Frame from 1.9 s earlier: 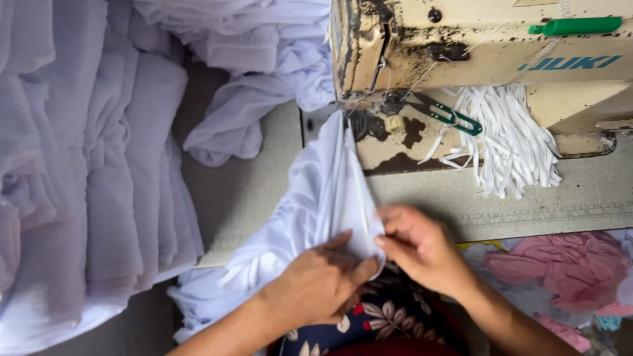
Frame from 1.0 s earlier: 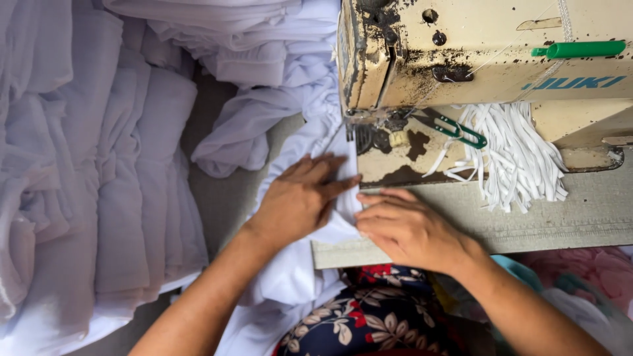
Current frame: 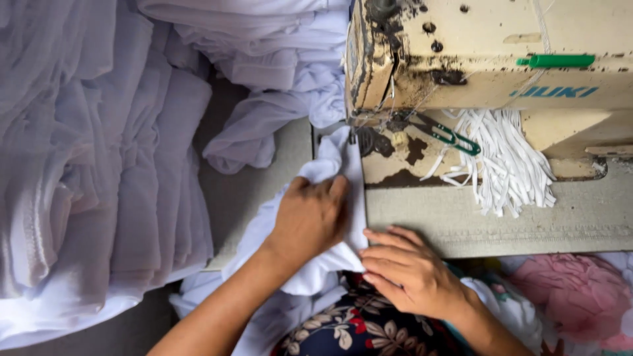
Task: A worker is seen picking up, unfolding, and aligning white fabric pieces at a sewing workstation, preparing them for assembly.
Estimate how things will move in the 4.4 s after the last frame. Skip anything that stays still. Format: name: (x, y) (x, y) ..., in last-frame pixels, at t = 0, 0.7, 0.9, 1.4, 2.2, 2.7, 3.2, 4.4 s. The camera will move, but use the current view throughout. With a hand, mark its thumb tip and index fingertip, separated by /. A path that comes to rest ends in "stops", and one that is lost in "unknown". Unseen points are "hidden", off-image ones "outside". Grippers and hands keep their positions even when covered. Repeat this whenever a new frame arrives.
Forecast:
white fabric piece: (307, 208) (309, 178) (309, 181) (290, 181) (275, 163) stops
white fabric piece: hidden hidden hidden (265, 311) (265, 311) (265, 311) (251, 323) outside
left hand: (340, 205)/(338, 198) (336, 175)/(348, 164) (320, 177)/(331, 182) (354, 212)/(359, 197) (316, 225)/(310, 222) (249, 331)/(238, 323) (265, 306)/(258, 310) outside
right hand: (362, 272)/(361, 264) (363, 219)/(354, 214) (357, 192)/(350, 189) (364, 254)/(350, 245) (347, 259)/(332, 222) (333, 268)/(341, 255) (304, 324)/(305, 313) outside/(311, 336)

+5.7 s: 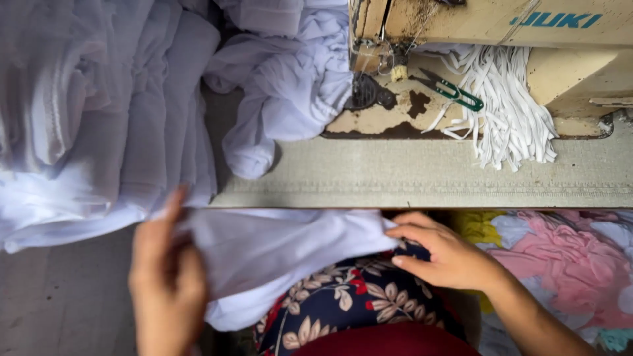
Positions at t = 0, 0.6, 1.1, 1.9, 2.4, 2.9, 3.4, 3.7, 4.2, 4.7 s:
white fabric piece: (282, 247) (368, 180) (366, 156) (365, 153) (365, 153) (365, 153) (365, 153) (365, 153) (363, 150) (362, 147)
thin white strip: hidden hidden hidden (382, 150) (326, 140) (344, 160) (348, 139) (357, 96) stops
left hand: (187, 248)/(181, 195) (353, 124)/(349, 126) (340, 69)/(340, 67) (342, 176)/(364, 155) (211, 152)/(211, 142) (340, 170)/(342, 138) (346, 138)/(356, 120) (350, 93)/(355, 90) (351, 97)/(345, 91) (347, 100)/(347, 94)
right hand: (396, 260)/(386, 236) (389, 122)/(399, 125) (422, 75)/(439, 79) (385, 155)/(375, 152) (445, 145)/(445, 134) (359, 165)/(351, 157) (355, 140)/(352, 137) (362, 102)/(358, 104) (363, 106)/(376, 98) (359, 99)/(368, 104)

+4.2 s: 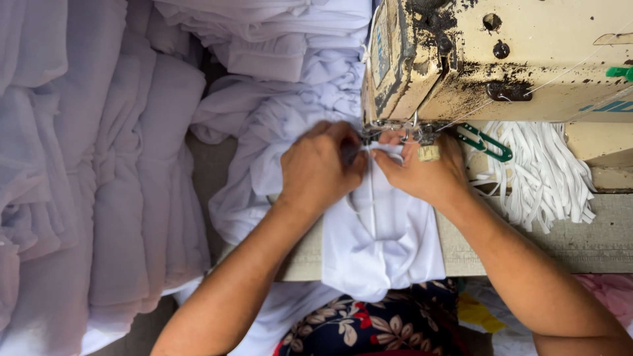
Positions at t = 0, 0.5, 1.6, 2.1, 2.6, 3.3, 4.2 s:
white fabric piece: (381, 222) (380, 221) (381, 226) (384, 230) (387, 232) (341, 232) (351, 227)
thin white strip: (374, 148) (371, 150) (369, 154) (385, 172) (372, 163) (355, 151) (357, 183)
left hand: (365, 157)/(357, 144) (360, 159)/(360, 153) (348, 150)/(354, 153) (369, 166)/(376, 133) (395, 177)/(382, 135) (357, 162)/(368, 154) (382, 282)/(382, 237)
right hand: (376, 156)/(390, 145) (372, 149)/(381, 153) (396, 149)/(376, 150) (454, 167)/(457, 142) outside (459, 124)/(466, 149) (385, 203)/(379, 191)

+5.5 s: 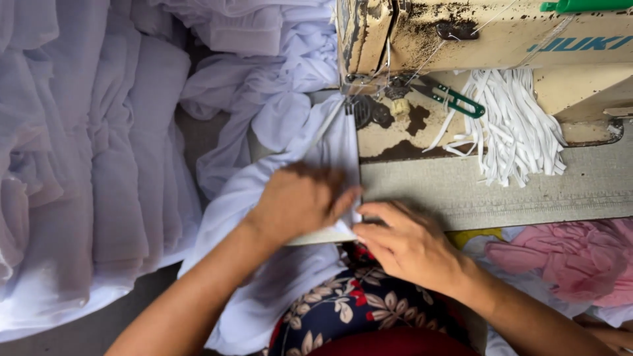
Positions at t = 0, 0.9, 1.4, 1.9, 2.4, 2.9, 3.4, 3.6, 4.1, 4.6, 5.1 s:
white fabric piece: (292, 193) (287, 159) (298, 186) (286, 216) (296, 181) (291, 167) (303, 191) (297, 178) (292, 205) (299, 172) (295, 154)
left hand: (355, 197)/(333, 186) (305, 157)/(303, 136) (347, 164)/(343, 149) (345, 260)/(372, 239) (345, 187)/(358, 175) (311, 150)/(317, 144) (361, 159)/(354, 136) (359, 216)/(329, 222) (344, 292)/(383, 241) (346, 181)/(355, 168) (322, 164)/(315, 158)
right hand: (362, 235)/(350, 228) (354, 144)/(343, 135) (351, 248)/(349, 235) (371, 240)/(358, 221) (366, 221)/(354, 219) (353, 142)/(346, 141) (337, 262)/(355, 258) (375, 237)/(375, 240) (375, 235)/(360, 221) (360, 219)/(349, 213) (359, 148)/(346, 140)

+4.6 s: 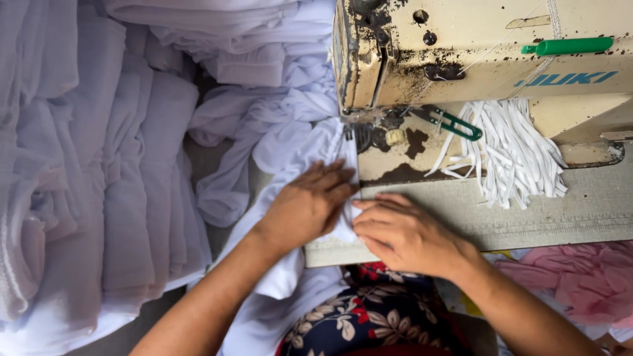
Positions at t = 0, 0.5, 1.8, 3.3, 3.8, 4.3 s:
white fabric piece: (302, 193) (297, 177) (293, 174) (273, 169) stops
white fabric piece: (277, 311) (277, 311) (277, 311) (277, 311) (268, 319) (273, 337)
left hand: (347, 202)/(355, 189) (323, 187)/(316, 181) (337, 224)/(321, 226) (323, 320)/(331, 314) (324, 278)/(316, 263) (195, 312)/(215, 299)
right hand: (361, 240)/(350, 233) (359, 170)/(346, 162) (353, 195)/(344, 191) (354, 317)/(354, 304) (329, 294)/(328, 251) (340, 271)/(343, 257)

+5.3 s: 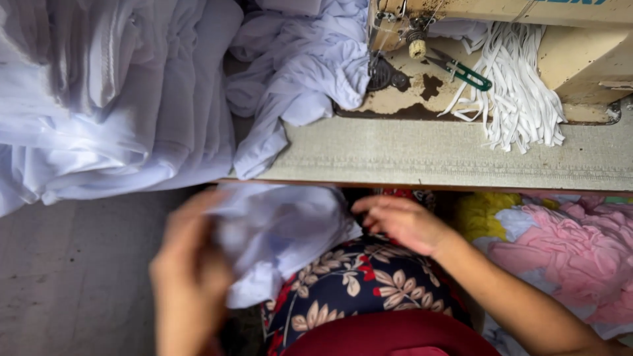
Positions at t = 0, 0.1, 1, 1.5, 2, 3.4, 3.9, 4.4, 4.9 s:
white fabric piece: (282, 232) (275, 227) (327, 190) (391, 154) (375, 141) (375, 125) stops
thin white strip: hidden hidden hidden hidden hidden (350, 124) (366, 136) (370, 130) (376, 81)
left hand: (216, 251)/(225, 201) (325, 264)/(360, 193) (382, 234)/(382, 167) (369, 83)/(369, 85) (359, 57)/(362, 51) (270, 126)/(258, 128) (287, 103)/(297, 102) (371, 129)/(374, 106) (370, 76)/(373, 75)
right hand: (375, 215)/(356, 206) (344, 240)/(337, 244) (367, 248)/(357, 201) (414, 92)/(412, 116) (393, 69)/(409, 75) (458, 122)/(455, 110) (453, 105)/(449, 100) (372, 137)/(371, 128) (377, 80)/(375, 81)

